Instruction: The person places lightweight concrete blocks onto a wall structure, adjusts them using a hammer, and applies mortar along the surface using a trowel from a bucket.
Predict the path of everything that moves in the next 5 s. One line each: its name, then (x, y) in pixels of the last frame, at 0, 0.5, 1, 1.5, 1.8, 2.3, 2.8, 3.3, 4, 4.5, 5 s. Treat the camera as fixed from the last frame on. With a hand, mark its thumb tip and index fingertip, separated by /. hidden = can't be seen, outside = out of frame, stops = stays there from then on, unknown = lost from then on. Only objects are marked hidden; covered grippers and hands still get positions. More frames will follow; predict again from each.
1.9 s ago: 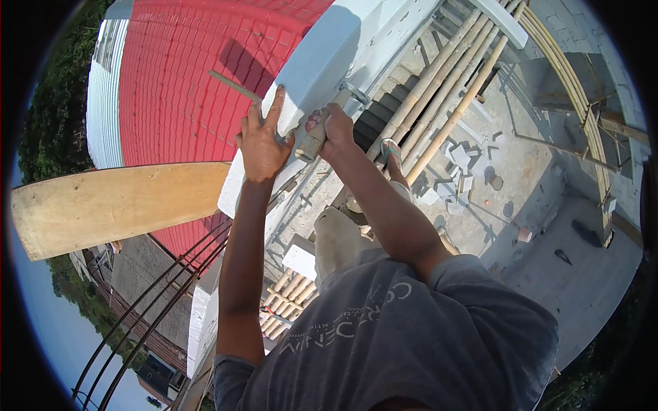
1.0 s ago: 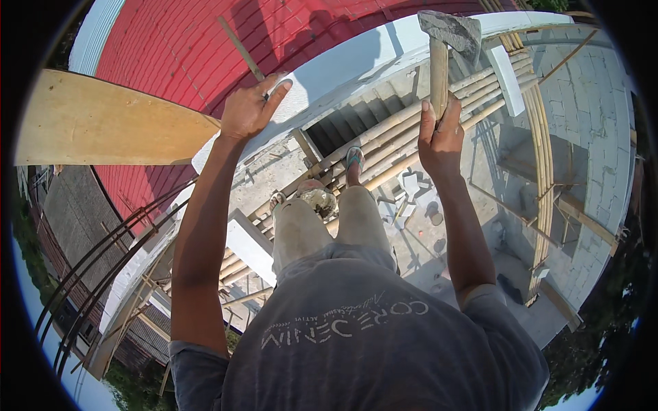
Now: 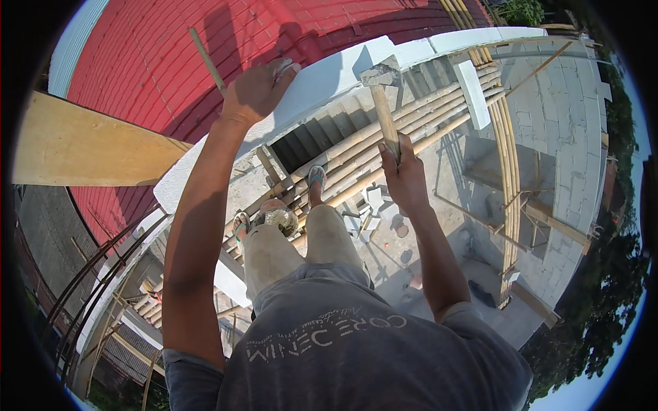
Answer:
hammer with wooden handle: (385, 111) (417, 77) (396, 80) (378, 92) (357, 92) (432, 116) (410, 108) (397, 101) (370, 193) (323, 170) (251, 116)
left hand: (295, 69)/(288, 64) (309, 72)/(295, 75) (314, 71)/(301, 75) (285, 79)/(273, 88) (237, 103)/(230, 126) (234, 104)/(225, 119) (228, 105)/(219, 124) (231, 102)/(223, 119) (233, 161)/(223, 142) (240, 250)/(229, 242) (259, 277)/(262, 273)
right hand: (384, 147)/(393, 139) (421, 106)/(431, 101) (402, 112)/(410, 107) (384, 123)/(393, 117) (368, 124)/(377, 115) (424, 122)/(415, 123) (407, 95)/(401, 102) (394, 123)/(409, 105) (363, 202)/(372, 202) (337, 170)/(335, 149) (274, 104)/(255, 87)

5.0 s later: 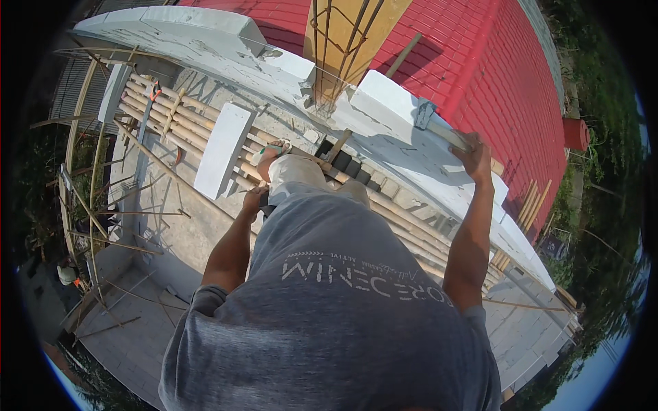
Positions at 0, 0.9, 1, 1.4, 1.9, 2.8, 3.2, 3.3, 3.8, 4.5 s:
hammer with wooden handle: (449, 136) (466, 151) stops
mortar bucket: (329, 182) (329, 182) (329, 182) (329, 182) (329, 182) (308, 179) (300, 177) (309, 177) (362, 180) (422, 239)
trowel with wooden handle: hidden hidden hidden hidden hidden (287, 190) (279, 186) (284, 180) (337, 179) (388, 234)
left hand: (267, 186)/(270, 188) (269, 155)/(270, 152) (271, 152)/(272, 148) (275, 144)/(275, 146) (274, 144)/(271, 141) (293, 162)/(284, 154) (278, 161)/(272, 158) (285, 163)/(279, 163) (349, 181)/(342, 183) (419, 226)/(416, 225)
right hand: (453, 146)/(457, 129) (393, 232)/(396, 229) (392, 237)/(395, 235) (385, 247)/(392, 249) (364, 222)/(363, 224) (284, 188)/(283, 201) (275, 188)/(276, 199) (281, 182)/(280, 192) (334, 186)/(335, 190) (386, 240)/(388, 240)

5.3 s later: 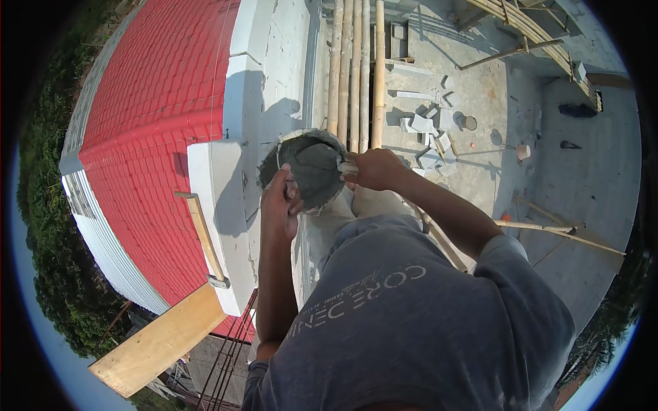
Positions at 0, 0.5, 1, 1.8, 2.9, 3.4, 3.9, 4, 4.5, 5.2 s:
mortar bucket: (306, 172) (310, 135) (298, 104) (288, 93) (289, 77) (293, 114) (317, 121) (319, 117) (295, 92) (296, 99)
trowel with wooden handle: (337, 165) (347, 125) (334, 102) (326, 70) (272, 106) (290, 144) (268, 81) (282, 71) (300, 81) (254, 77)
left hand: (284, 164)/(290, 175) (288, 116)/(297, 129) (280, 95)/(285, 103) (281, 76)/(284, 81) (303, 111)/(307, 107) (319, 130)/(315, 144) (329, 137)/(335, 146) (331, 132)/(335, 142) (306, 106)/(305, 111) (313, 111)/(313, 119)
right hand: (347, 177)/(355, 158) (361, 136)/(364, 120) (351, 110)/(353, 95) (343, 69)/(337, 61) (302, 57)/(277, 75) (299, 78)/(277, 107) (275, 40)/(261, 55) (289, 37)/(277, 47) (298, 69)/(297, 70) (253, 56)/(267, 56)

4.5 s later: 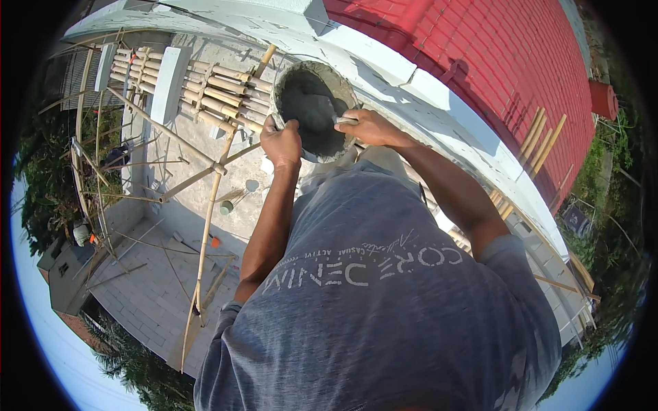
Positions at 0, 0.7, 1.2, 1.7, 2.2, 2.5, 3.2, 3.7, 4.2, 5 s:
mortar bucket: (315, 111) (317, 107) (289, 128) (285, 127) (286, 127) (305, 122) (337, 108) (322, 117) (302, 122) (296, 128)
trowel with wooden handle: (333, 118) (369, 79) (378, 52) (419, 83) (428, 91) (371, 104) (398, 104) (437, 93) (462, 119) (445, 125)
left hand: (293, 117)/(289, 114) (294, 118)/(287, 115) (271, 143)/(264, 139) (265, 143)/(257, 140) (266, 145)/(257, 139) (281, 133)/(277, 128) (314, 116)/(309, 113) (299, 129)/(294, 124) (281, 137)/(273, 132) (269, 141)/(264, 139)
right hand: (340, 124)/(347, 121) (385, 92)/(384, 102) (395, 74)/(402, 62) (429, 108)/(440, 95) (431, 113)/(442, 103) (394, 122)/(400, 105) (417, 120)/(413, 123) (448, 115)/(457, 106) (462, 140)/(474, 134) (429, 138)/(443, 139)

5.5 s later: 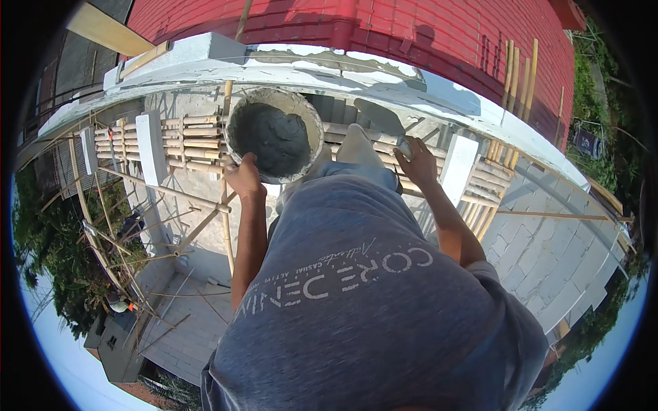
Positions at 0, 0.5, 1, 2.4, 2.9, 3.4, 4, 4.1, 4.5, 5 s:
mortar bucket: (273, 135) (296, 126) (289, 127) (270, 135) (280, 131) (257, 144) (242, 205) (242, 208) (247, 196) (266, 148)
trowel with wooden handle: (389, 127) (303, 128) (379, 90) (347, 119) (273, 132) (251, 82) (205, 81) (212, 81) (217, 91) (261, 140)
left hand: (252, 151)/(246, 148) (271, 136)/(270, 135) (265, 140)/(260, 133) (249, 150)/(244, 146) (256, 144)/(254, 144) (241, 163)/(236, 162) (234, 228)/(228, 226) (236, 230)/(229, 228) (240, 221)/(234, 219) (249, 167)/(248, 166)
right hand: (397, 149)/(405, 137) (330, 129)/(336, 124) (394, 112)/(398, 115) (374, 140)/(379, 125) (319, 125)/(329, 127) (301, 99)/(301, 104) (208, 119)/(218, 114) (214, 115)/(225, 111) (222, 125)/(236, 114) (303, 141)/(310, 133)

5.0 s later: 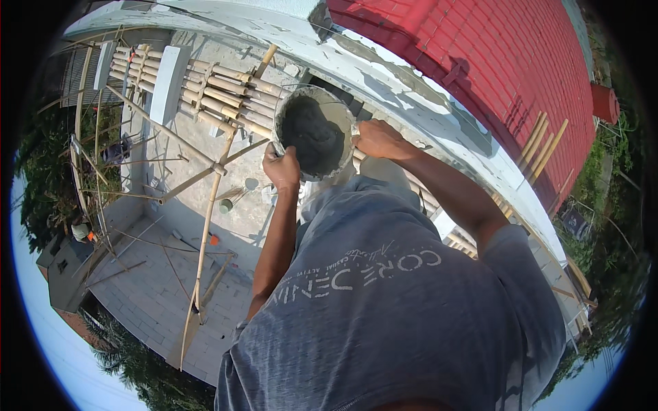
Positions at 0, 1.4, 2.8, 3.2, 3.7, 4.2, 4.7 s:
mortar bucket: (315, 133) (304, 141) (313, 139) (328, 137) (339, 149) (310, 142) (281, 108)
trowel with wooden handle: (344, 132) (398, 66) (317, 150) (343, 169) stops
left hand: (291, 145)/(289, 143) (282, 156)/(276, 153) (292, 155)/(288, 150) (309, 156)/(303, 143) (321, 159)/(314, 153) (286, 203)/(278, 202) (334, 240)/(340, 240)
right hand: (355, 141)/(362, 135) (380, 89)/(386, 82) (348, 148)/(352, 136) (335, 109)/(342, 72) (322, 112)/(332, 103) (313, 137)/(321, 130) (282, 96)/(290, 92)

